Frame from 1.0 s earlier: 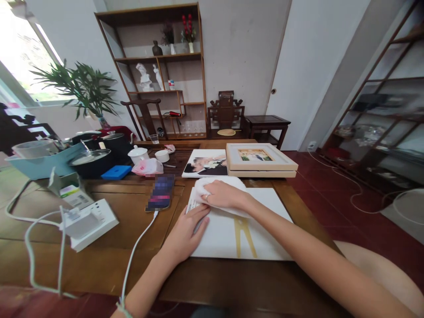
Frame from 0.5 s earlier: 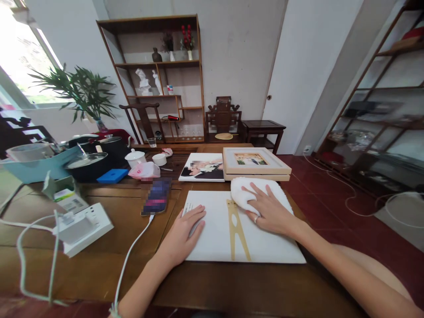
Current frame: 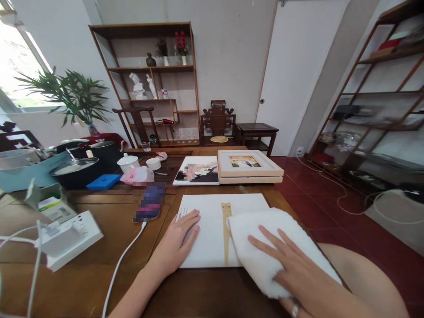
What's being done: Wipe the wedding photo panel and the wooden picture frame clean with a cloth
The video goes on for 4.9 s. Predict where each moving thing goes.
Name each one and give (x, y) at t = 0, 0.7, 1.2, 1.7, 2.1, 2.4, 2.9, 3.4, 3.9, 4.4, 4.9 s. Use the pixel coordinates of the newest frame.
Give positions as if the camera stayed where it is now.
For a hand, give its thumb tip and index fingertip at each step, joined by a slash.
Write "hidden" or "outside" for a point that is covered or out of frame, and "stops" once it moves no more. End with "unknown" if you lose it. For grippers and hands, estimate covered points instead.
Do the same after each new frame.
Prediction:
white fluffy cloth: (277, 247) (269, 220) (269, 218) (271, 224) (276, 238) (256, 205) (275, 255) (246, 209) (263, 263) (253, 209) (246, 260)
right hand: (292, 298)/(279, 300) (267, 246)/(265, 250) (259, 234)/(256, 236) (263, 246)/(258, 245) (279, 271)/(264, 261) (238, 205)/(237, 209) (280, 302)/(268, 305) (226, 211)/(224, 214) (259, 316)/outside (232, 198)/(234, 204) (223, 296)/(221, 287)

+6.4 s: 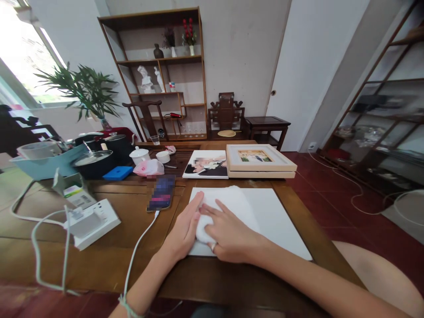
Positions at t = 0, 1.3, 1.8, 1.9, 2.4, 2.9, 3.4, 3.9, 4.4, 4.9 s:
white fluffy cloth: (227, 214) (237, 192) (285, 221) (289, 238) (270, 199) (287, 235) (277, 208) (272, 207) (258, 245) (246, 198)
left hand: (199, 214)/(203, 195) (208, 219)/(214, 215) (207, 218)/(209, 204) stops
right hand: (210, 243)/(206, 234) (215, 190)/(220, 192) (281, 250)/(289, 261) (293, 278)/(296, 289) (259, 214)/(252, 211) (288, 270)/(287, 277) (262, 228)/(264, 234) (255, 217)/(252, 215) (246, 278)/(249, 290) (228, 207)/(228, 205)

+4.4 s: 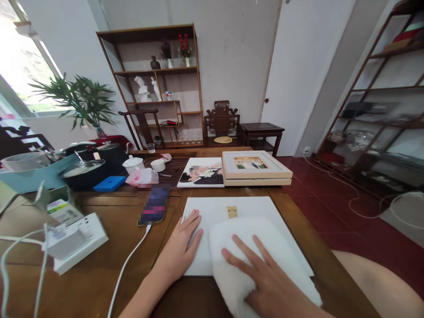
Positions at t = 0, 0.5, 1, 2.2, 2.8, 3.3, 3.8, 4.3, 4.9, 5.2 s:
white fluffy cloth: (255, 261) (242, 208) (243, 242) (225, 230) (239, 217) (207, 204) (268, 208) (286, 247) (274, 225) (294, 263)
left hand: (201, 232)/(204, 218) (200, 232)/(203, 217) (199, 230)/(204, 217) (195, 226)/(199, 207) (202, 233)/(209, 220) (202, 232)/(212, 223) (200, 233)/(205, 217) stops
right hand: (244, 301)/(247, 314) (223, 219)/(223, 216) (226, 282)/(224, 275) (207, 267)/(203, 258) (218, 219)/(220, 223) (189, 207)/(194, 210) (251, 202)/(251, 205) (298, 289)/(291, 293) (263, 250)/(262, 254) (294, 307)/(270, 287)

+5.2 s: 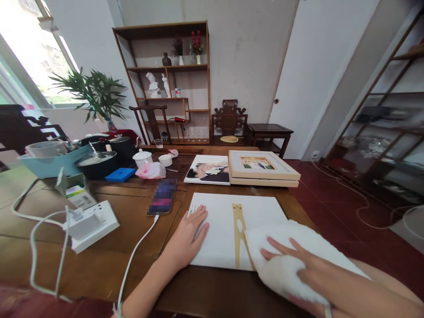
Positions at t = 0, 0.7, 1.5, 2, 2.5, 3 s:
white fluffy cloth: (299, 261) (280, 240) (319, 234) (320, 234) (279, 239) (284, 231)
left hand: (207, 226)/(211, 214) (207, 225)/(212, 215) (195, 214)/(194, 204) (179, 204)/(184, 201) (171, 202)/(181, 201) (164, 200)/(182, 192)
right hand: (298, 301)/(274, 282) (268, 271)/(266, 277) (292, 238)/(291, 239) (290, 237)/(292, 241) (254, 281)/(263, 275) (279, 260)/(280, 276)

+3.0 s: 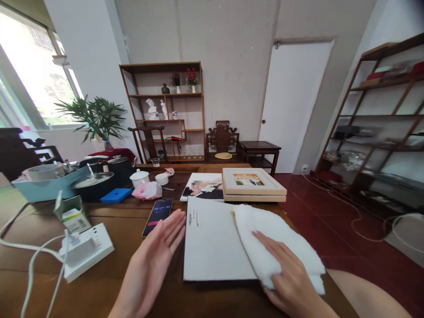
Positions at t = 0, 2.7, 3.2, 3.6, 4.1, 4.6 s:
white fluffy cloth: (275, 246) (283, 257) stops
large dark wedding photo panel with white back: (232, 240) hidden hidden hidden (192, 218) (196, 205)
small light wedding portrait panel: (203, 186) (203, 186) (202, 185) (199, 175) (197, 174) (198, 185)
right hand: (270, 274)/(272, 290) (212, 202)/(209, 195) (207, 196)/(202, 191) (209, 178)/(203, 176) (213, 176)/(207, 175) (206, 192)/(201, 189)

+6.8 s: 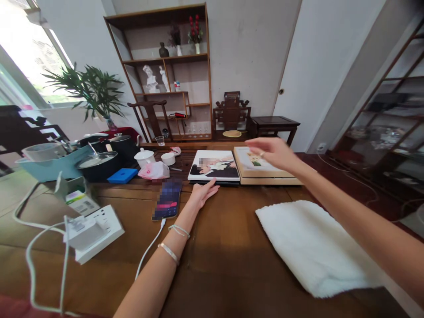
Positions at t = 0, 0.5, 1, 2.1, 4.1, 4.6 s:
white fluffy cloth: (313, 244) (313, 244) (313, 244) (313, 244) (313, 244) (334, 209)
wooden picture frame with couple under golden arch: (266, 162) (270, 160) (269, 162) (268, 160) hidden (206, 243)
right hand: (251, 149)/(245, 144) (290, 169)/(288, 164) (283, 183)/(283, 171) (297, 161)/(300, 160) outside/(352, 287) (363, 247)/(365, 247)

